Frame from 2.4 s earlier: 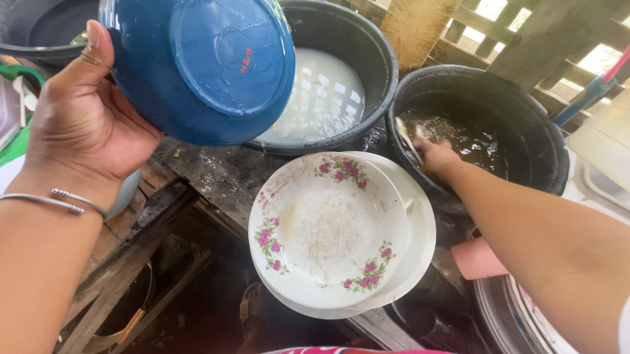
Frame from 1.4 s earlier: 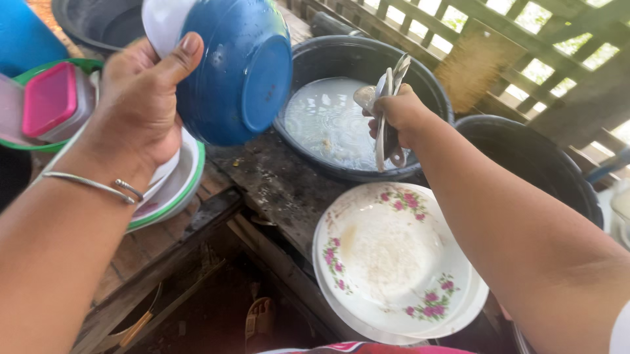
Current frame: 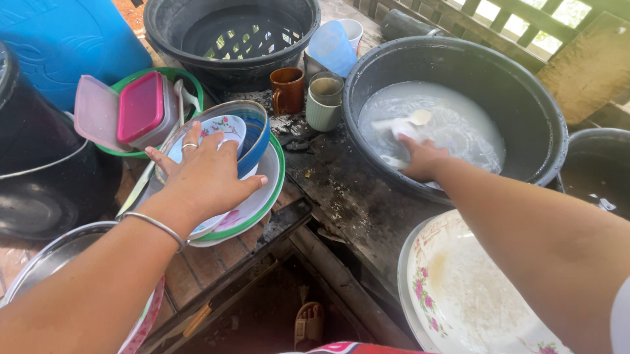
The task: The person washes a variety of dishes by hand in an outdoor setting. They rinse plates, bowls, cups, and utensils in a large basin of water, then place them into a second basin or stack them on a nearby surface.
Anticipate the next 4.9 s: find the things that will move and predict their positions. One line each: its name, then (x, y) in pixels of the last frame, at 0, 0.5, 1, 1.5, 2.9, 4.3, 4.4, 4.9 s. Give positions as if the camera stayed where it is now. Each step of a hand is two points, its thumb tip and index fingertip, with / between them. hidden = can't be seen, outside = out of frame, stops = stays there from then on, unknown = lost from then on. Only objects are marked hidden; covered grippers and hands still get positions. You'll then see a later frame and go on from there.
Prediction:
blue bowl with smaller dishes nested inside: (222, 148) (223, 119) (227, 116) (242, 115) stops
bunch of spoons and utensils: (406, 135) (382, 145) (429, 136) (436, 143) (410, 132) (458, 120) (446, 117) (399, 158)
left hand: (262, 184)/(235, 156) (281, 157)/(259, 117) (266, 134)/(251, 96) (332, 115)/(320, 89) (310, 70)/(297, 54) (318, 78)/(312, 69) (323, 82)/(317, 72) (359, 88)/(356, 76)
right hand: (397, 175)/(401, 138) (396, 166)/(381, 143) (417, 141)/(423, 103) (426, 148)/(420, 141) (386, 127)/(399, 134) (441, 120)/(442, 112) (437, 135)/(437, 123) (422, 146)/(432, 131)

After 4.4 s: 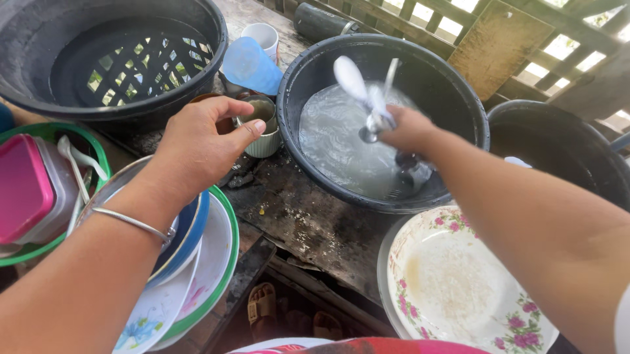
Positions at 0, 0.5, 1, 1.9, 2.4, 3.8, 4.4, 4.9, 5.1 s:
bunch of spoons and utensils: (384, 113) (350, 163) (350, 163) (350, 163) (350, 163) (350, 163) (350, 163) (395, 120) (385, 138)
small black basin: (556, 157) (556, 157) (582, 169) outside outside outside (606, 149) (587, 149) (597, 157)
left hand: (259, 128)/(247, 113) (303, 126)/(293, 107) (376, 216)/(388, 193) (623, 105)/(548, 113) (490, 141)/(497, 140) (525, 51)/outside (379, 135)/(336, 133) (412, 166)/(408, 114) (387, 162)/(377, 122)
right hand: (384, 139)/(380, 125) (375, 157)/(380, 138) (498, 200)/(504, 184) outside (523, 193)/(520, 182) outside outside (611, 201)/(610, 194) (615, 203)/(601, 205)

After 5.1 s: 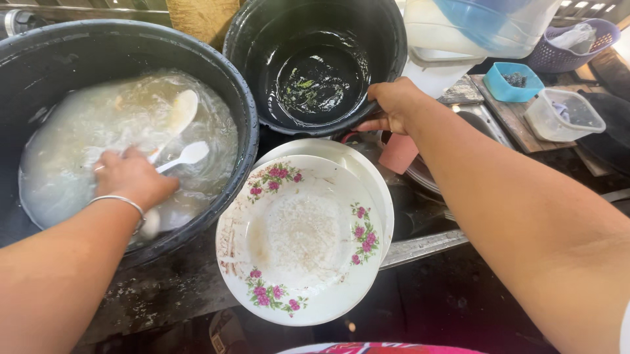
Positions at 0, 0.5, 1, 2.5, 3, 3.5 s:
bunch of spoons and utensils: (165, 152) (155, 144) (130, 159) (316, 81) stops
stack of large white dishes with floral top plate: (303, 233) (303, 233) (303, 233) (290, 231) (297, 234) (310, 242)
left hand: (174, 183)/(131, 149) (172, 149)/(178, 145) (146, 164)/(127, 169) (298, 37)/(286, 39) (312, 87)/(305, 87) (420, 182)/(424, 177)
right hand: (366, 89)/(364, 95) (362, 97)/(361, 97) (347, 113)/(340, 117) (369, 174)/(365, 168) (364, 193)/(362, 182) (430, 200)/(440, 195)

